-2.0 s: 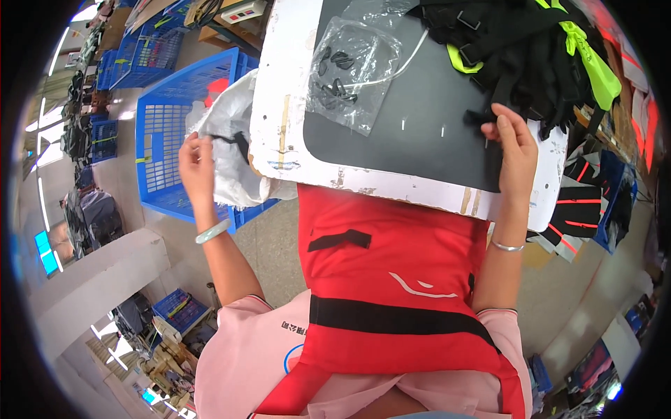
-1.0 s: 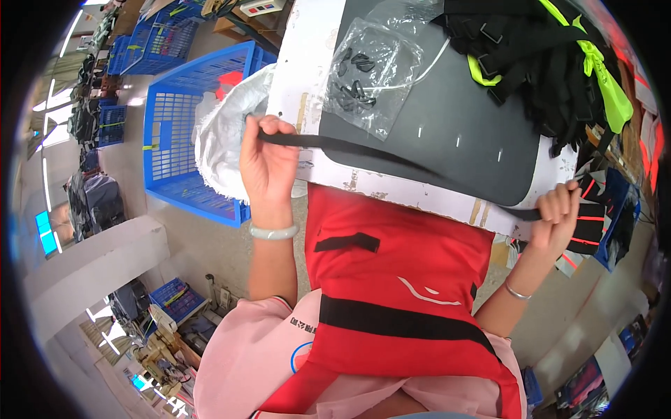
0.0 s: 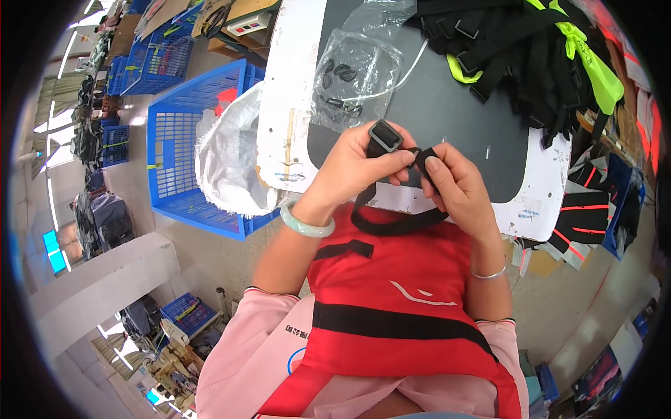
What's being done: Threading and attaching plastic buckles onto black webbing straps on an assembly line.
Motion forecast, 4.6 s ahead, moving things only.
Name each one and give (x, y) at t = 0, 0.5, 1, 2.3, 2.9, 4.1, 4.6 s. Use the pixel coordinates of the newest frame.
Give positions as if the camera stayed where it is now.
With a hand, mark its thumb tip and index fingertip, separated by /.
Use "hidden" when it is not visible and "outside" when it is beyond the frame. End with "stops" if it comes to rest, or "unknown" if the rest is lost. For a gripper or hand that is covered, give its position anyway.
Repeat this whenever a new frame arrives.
black webbing strap with buckle: (383, 228) (394, 227) (399, 226) (401, 225) (402, 227) (401, 225) (407, 226)
small black plastic ring: (414, 151) (412, 155) (411, 158) (417, 168) (424, 171) hidden hidden
left hand: (409, 157)/(409, 149) (406, 181)/(408, 170) (402, 168)/(403, 160) (413, 177)/(410, 168) (418, 176)/(417, 167) (409, 177)/(409, 183) (418, 185)/(414, 186)
right hand: (434, 159)/(427, 170) (427, 174)/(430, 190) (418, 169)/(426, 178) (425, 179)/(428, 183) (430, 180)/(433, 184) (424, 190)/(430, 182) (429, 184)/(431, 182)

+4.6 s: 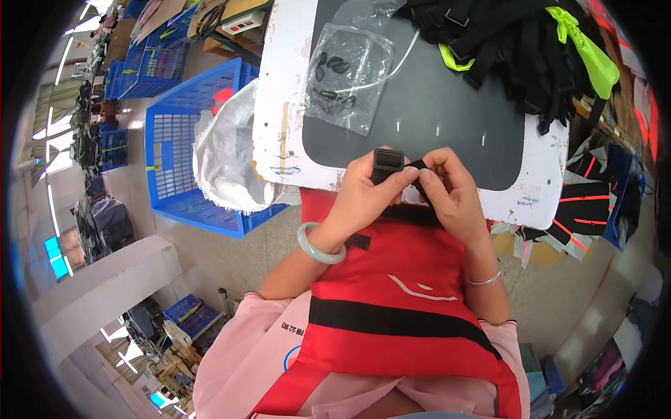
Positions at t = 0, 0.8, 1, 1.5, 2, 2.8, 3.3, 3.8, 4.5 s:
black webbing strap with buckle: (403, 214) (405, 223) (415, 227) (415, 223) (407, 217) (415, 169) (433, 160) (435, 171) (421, 196)
left hand: (413, 172)/(409, 173) (355, 131)/(383, 162) (353, 157)/(382, 197) (382, 169)/(398, 200) (418, 158)/(411, 168) (412, 189)/(415, 158) (410, 181)/(412, 157) (417, 187)/(419, 167) (406, 203)/(423, 175)
right hand: (424, 171)/(425, 169) (439, 168)/(436, 179) (428, 176)/(427, 188) (423, 180)/(423, 190) (437, 159)/(424, 146) (474, 140)/(460, 143) (495, 143)/(486, 143) (472, 145)/(464, 150) (435, 189)/(444, 201)

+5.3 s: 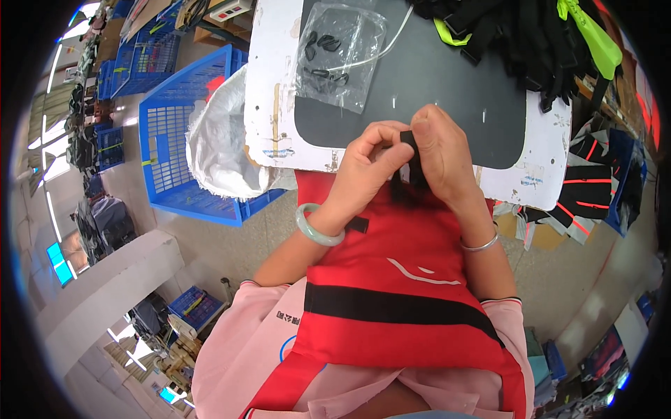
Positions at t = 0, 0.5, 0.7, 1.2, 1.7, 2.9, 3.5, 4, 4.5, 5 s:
black webbing strap with buckle: (410, 173) (311, 133) (199, 168) (188, 133) hidden hidden hidden hidden hidden hidden
black webbing strap with buckle: hidden hidden hidden hidden hidden (399, 154) (378, 151) (389, 190) (390, 201) (393, 205)
small black plastic ring: hidden hidden hidden hidden hidden hidden hidden hidden (403, 109) (419, 123)
left hand: (409, 148)/(402, 147) (155, 143)/(163, 124) (75, 210)/(78, 201) (126, 167)/(135, 160) (335, 97)/(338, 97) (298, 55)/(297, 55) (344, 49)/(335, 46) (402, 93)/(399, 93) (396, 118)/(400, 106) (416, 136)/(417, 125)
right hand: (411, 123)/(420, 131) (423, 155)/(433, 139) (377, 177)/(374, 162) (423, 132)/(417, 116) (487, 53)/(482, 41) (542, 129)/(529, 132) (464, 123)/(451, 134) (427, 115)/(436, 119) (426, 131)/(431, 133) (427, 133)/(435, 139)

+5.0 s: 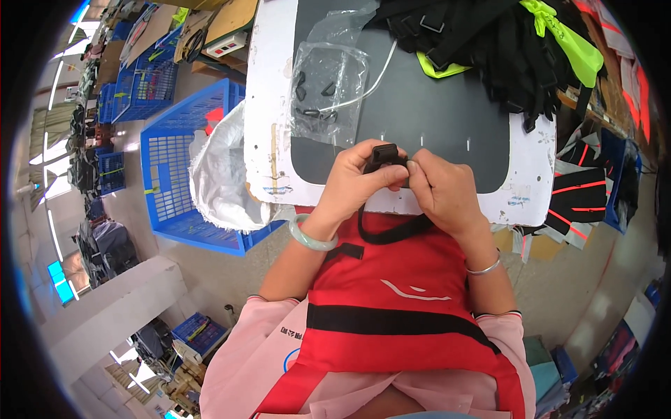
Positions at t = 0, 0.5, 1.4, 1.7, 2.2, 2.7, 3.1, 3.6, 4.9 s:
black webbing strap with buckle: (385, 237) (385, 243) (396, 248) (402, 247) (428, 164) (411, 175) (410, 202) (397, 187) hidden
left hand: (403, 172)/(404, 161) (401, 169)/(400, 167) (338, 127)/(396, 139) (417, 178)/(412, 139) (394, 184)/(391, 159) (406, 194)/(405, 168) (405, 218)/(408, 188) (387, 180)/(384, 177) (385, 172)/(382, 149)
right hand: (414, 168)/(421, 173) (412, 178)/(420, 165) (403, 163)/(405, 177) (424, 157)/(409, 149) (566, 158)/(562, 145) (437, 162)/(444, 177) (427, 195)/(438, 206) (388, 200)/(396, 171) (432, 139)/(422, 123)

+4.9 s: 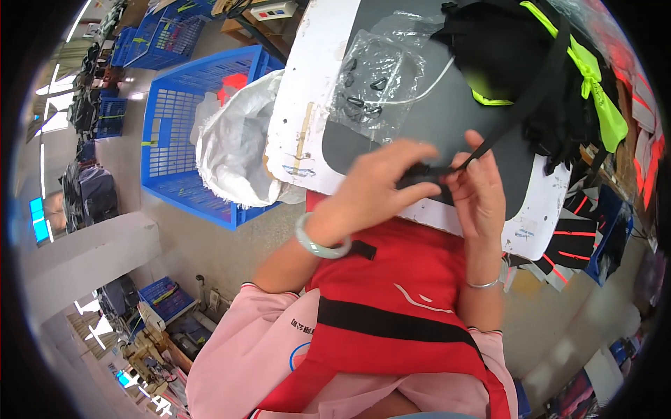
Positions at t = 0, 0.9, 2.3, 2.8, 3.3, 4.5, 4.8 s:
black webbing strap with buckle: (517, 113) (424, 191) (406, 229) (411, 241) (434, 250) (472, 207) (456, 204)
left hand: (428, 180)/(431, 158) (380, 91)/(373, 81) (443, 179)/(445, 168) (435, 156)/(436, 159) (459, 205)/(461, 158) (428, 213)/(427, 191) (430, 213)/(434, 188)
right hand: (477, 161)/(470, 144) (526, 187)/(516, 185) (454, 170)/(455, 166) (454, 185)/(453, 186) (461, 182)/(449, 187) (553, 176)/(546, 185) (489, 184)/(492, 199)

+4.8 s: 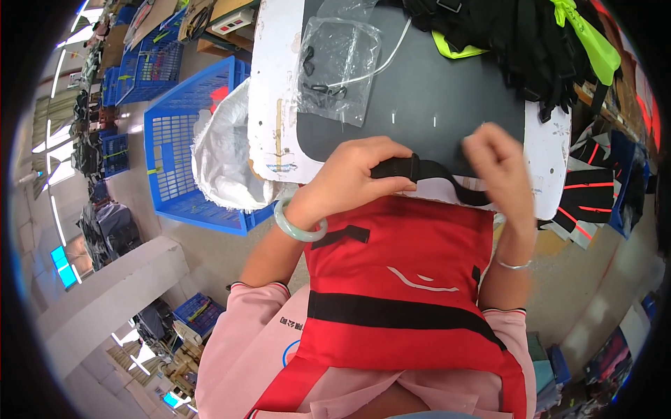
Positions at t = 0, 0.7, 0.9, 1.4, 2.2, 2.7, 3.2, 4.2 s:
black webbing strap with buckle: (435, 170) (417, 172) (399, 176) (215, 170) hidden hidden hidden hidden
black webbing strap with buckle: hidden hidden hidden hidden (473, 68) (485, 57) (420, 114) (371, 177)
small black plastic ring: hidden hidden hidden hidden hidden hidden (335, 90) (361, 73)
left hand: (409, 184)/(409, 157) (411, 170)/(400, 167) (382, 179)/(386, 185) (99, 241)/(100, 220) (298, 126)/(298, 122) (461, 128)/(447, 113) (271, 162)/(273, 156) (358, 94)/(352, 95)
right hand: (468, 141)/(476, 157) (402, 174)/(415, 148) (377, 190)/(393, 154) (525, 85)/(533, 71) (480, 78)/(478, 79) (469, 102)/(466, 96) (617, 108)/(608, 87) (436, 135)/(442, 142)

